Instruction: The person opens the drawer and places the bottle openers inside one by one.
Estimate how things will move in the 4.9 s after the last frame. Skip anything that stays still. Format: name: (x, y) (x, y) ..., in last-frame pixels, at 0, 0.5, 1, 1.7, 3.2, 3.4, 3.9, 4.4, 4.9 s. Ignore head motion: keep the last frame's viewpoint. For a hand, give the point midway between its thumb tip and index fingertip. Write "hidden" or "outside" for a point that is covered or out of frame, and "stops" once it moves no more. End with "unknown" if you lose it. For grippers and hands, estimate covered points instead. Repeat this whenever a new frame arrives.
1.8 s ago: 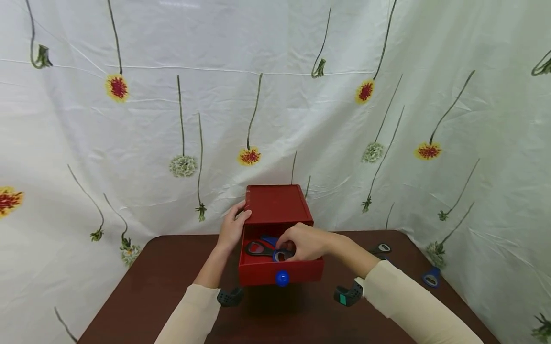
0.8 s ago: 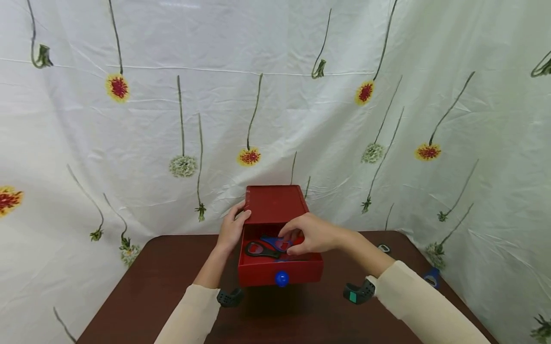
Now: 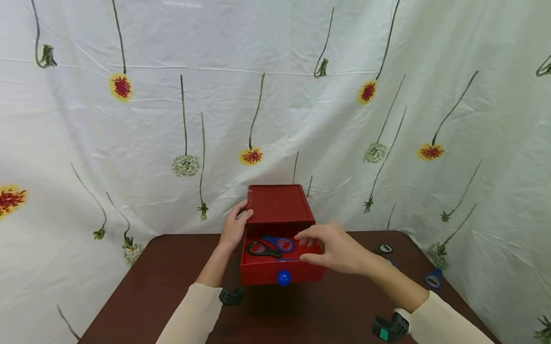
red top drawer with blue knob: (282, 262) (282, 262) (282, 261) (282, 255) (281, 241) (281, 239) (280, 235) stops
right hand: (286, 249) (283, 274) (272, 283) (273, 274) (272, 252) (271, 249) (270, 244) stops

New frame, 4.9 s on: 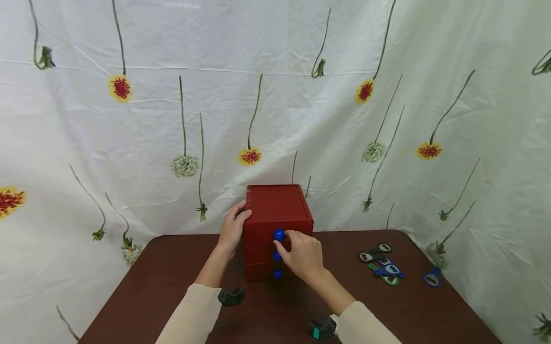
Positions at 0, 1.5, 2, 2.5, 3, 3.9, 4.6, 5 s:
red middle drawer with blue knob: (278, 254) (278, 254) (278, 257) (278, 259) (278, 261) (279, 266) (280, 270) (280, 273)
right hand: (269, 241) (267, 259) (267, 263) (268, 267) (267, 271) (268, 280) (269, 287) (268, 292)

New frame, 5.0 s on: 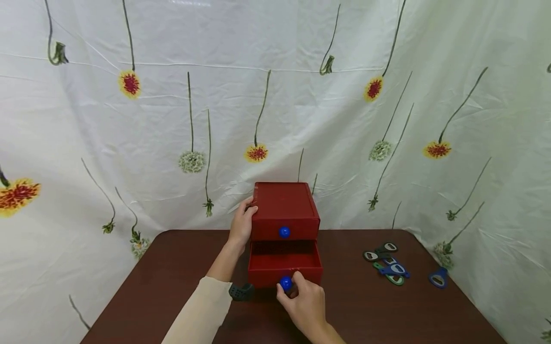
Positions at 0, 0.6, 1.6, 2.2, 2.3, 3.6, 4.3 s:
right hand: (274, 288) (274, 293) (273, 295) (294, 276) (301, 269) (372, 252) (379, 265)

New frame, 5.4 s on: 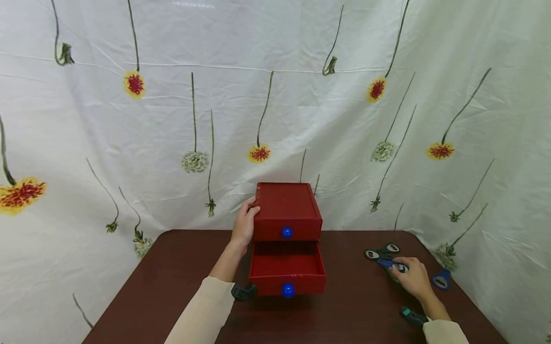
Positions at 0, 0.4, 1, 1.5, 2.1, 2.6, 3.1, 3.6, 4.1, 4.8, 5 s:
blue bottle opener: (393, 265) (384, 259) (366, 249) (342, 240) (306, 248) (285, 254) (277, 259) (271, 262) stops
right hand: (379, 264) (371, 259) (351, 248) (327, 240) (292, 249) (274, 256) (267, 262) (260, 264) (259, 266) (257, 260) (260, 259)

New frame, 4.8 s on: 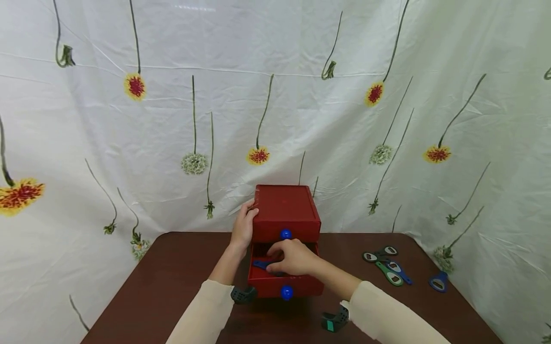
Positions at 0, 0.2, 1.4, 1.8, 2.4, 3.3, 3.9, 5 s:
green bottle opener: (390, 274) (390, 274) (390, 274) (390, 274) (390, 274) (388, 270) (387, 271) (368, 252)
right hand: (257, 262) (259, 261) (320, 245) (343, 242) (366, 253) (376, 270) (376, 272) (356, 254)

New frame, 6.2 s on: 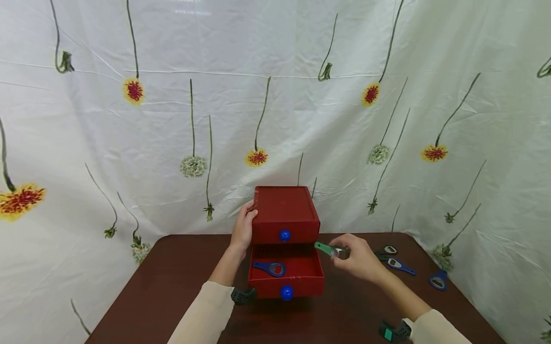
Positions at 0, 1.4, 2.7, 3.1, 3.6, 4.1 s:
green bottle opener: (332, 251) (271, 267) (270, 277) stops
right hand: (319, 252) (260, 268) (260, 264) (273, 259) (298, 252) (325, 248)

